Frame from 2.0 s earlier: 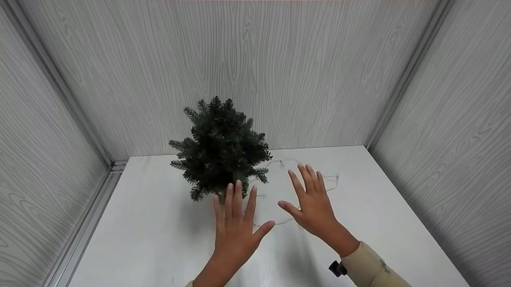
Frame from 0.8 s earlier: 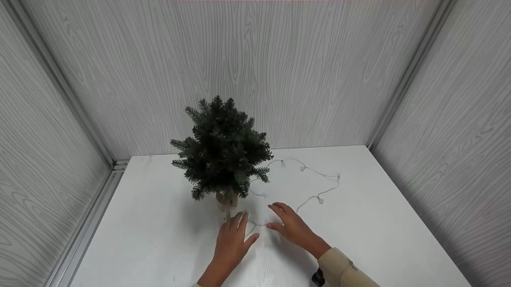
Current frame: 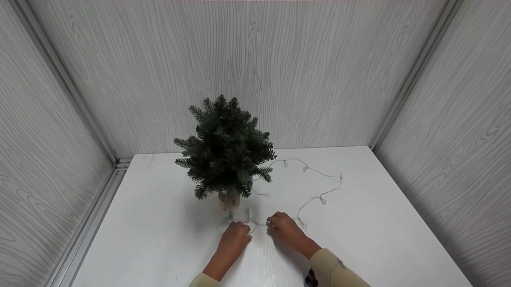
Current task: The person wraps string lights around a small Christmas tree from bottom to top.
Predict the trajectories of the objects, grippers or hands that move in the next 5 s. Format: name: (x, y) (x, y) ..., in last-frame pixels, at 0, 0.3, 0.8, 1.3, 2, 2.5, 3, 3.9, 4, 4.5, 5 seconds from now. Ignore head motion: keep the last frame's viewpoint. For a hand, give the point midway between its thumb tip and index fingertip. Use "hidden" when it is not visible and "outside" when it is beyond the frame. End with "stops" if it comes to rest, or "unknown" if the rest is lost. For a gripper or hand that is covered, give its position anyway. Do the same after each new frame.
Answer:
white string lights: (321, 196) (321, 196) (319, 198) (315, 203) (311, 206) (268, 216) (257, 223) (268, 195) (269, 192) (277, 178) (277, 170)
left hand: (247, 231) (246, 232) (243, 229) (233, 225) (211, 210) (199, 201) (191, 192) (194, 182) (195, 182) stops
right hand: (264, 221) (265, 225) (266, 224) (269, 218) (272, 217) (269, 215) (262, 226) (272, 196) (273, 192) (280, 176) (280, 166)

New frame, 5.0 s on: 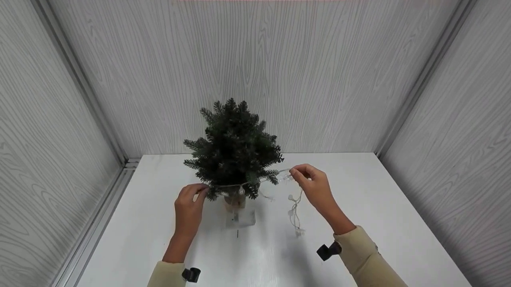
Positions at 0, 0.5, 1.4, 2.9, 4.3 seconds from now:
white string lights: (285, 172) (286, 173) (282, 179) (290, 178) (293, 179)
left hand: (206, 185) (206, 185) (260, 193) (284, 173) (277, 170)
right hand: (287, 169) (287, 172) (279, 169) (287, 170) (309, 185)

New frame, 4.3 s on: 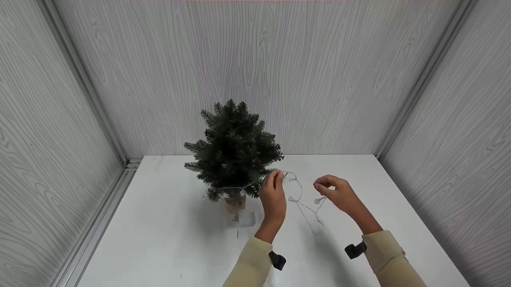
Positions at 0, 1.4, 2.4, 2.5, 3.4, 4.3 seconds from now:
white string lights: (294, 177) (322, 167) (314, 131) (312, 132) (313, 161) (315, 161)
left hand: (278, 168) (276, 167) (296, 156) (297, 154) (305, 133) (299, 124)
right hand: (310, 182) (349, 164) (323, 119) (319, 120) (308, 135) (315, 155)

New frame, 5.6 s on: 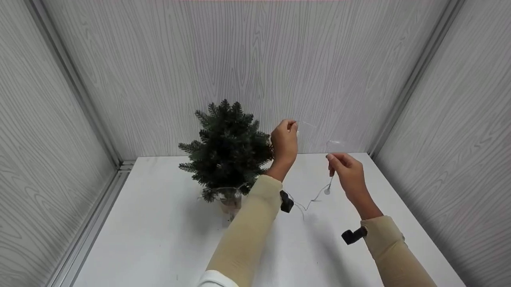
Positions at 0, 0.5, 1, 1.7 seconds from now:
white string lights: (319, 134) (309, 119) (313, 152) (301, 145)
left hand: (293, 119) (292, 117) (308, 109) (301, 102)
right hand: (323, 154) (316, 118) (309, 115) (303, 116)

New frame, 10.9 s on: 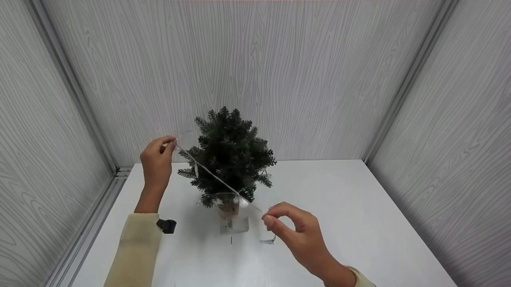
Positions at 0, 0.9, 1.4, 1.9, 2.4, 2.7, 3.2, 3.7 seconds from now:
white string lights: (214, 175) (219, 178) (221, 171) (226, 182) (241, 179) (242, 175) (248, 178) (248, 172)
left hand: (173, 136) (185, 160) (182, 156) (186, 161) (198, 167) (215, 160) (273, 140) (298, 126)
right hand: (262, 216) (301, 203) (312, 184) (317, 182) (327, 169) (329, 155) (317, 133) (308, 123)

